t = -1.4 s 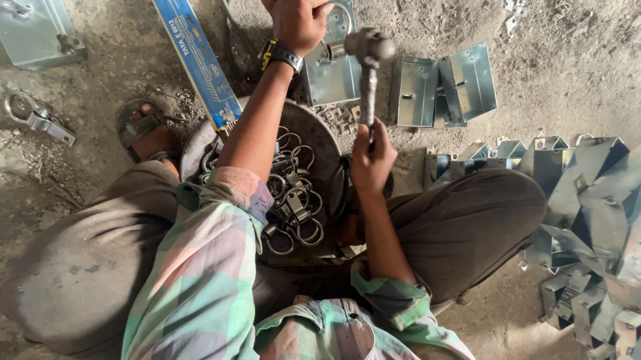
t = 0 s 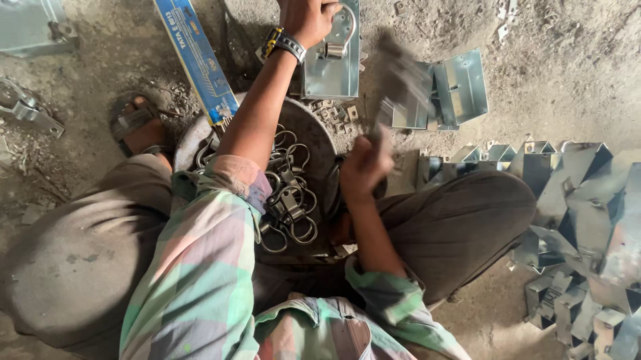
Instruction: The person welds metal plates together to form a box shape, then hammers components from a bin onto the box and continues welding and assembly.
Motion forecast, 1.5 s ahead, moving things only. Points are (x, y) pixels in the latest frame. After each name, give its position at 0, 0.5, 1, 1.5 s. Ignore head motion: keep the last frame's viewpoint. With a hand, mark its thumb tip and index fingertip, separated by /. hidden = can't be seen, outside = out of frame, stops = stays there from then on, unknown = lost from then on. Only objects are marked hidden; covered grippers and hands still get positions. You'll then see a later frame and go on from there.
ball-peen hammer: (391, 100) (401, 79) (435, 83) (449, 88)
metal ring with bracket: hidden (332, 40) (322, 57) (312, 74)
right hand: (362, 140)/(371, 131) (379, 128)/(378, 118) (405, 131)/(396, 124) (415, 130)/(403, 124)

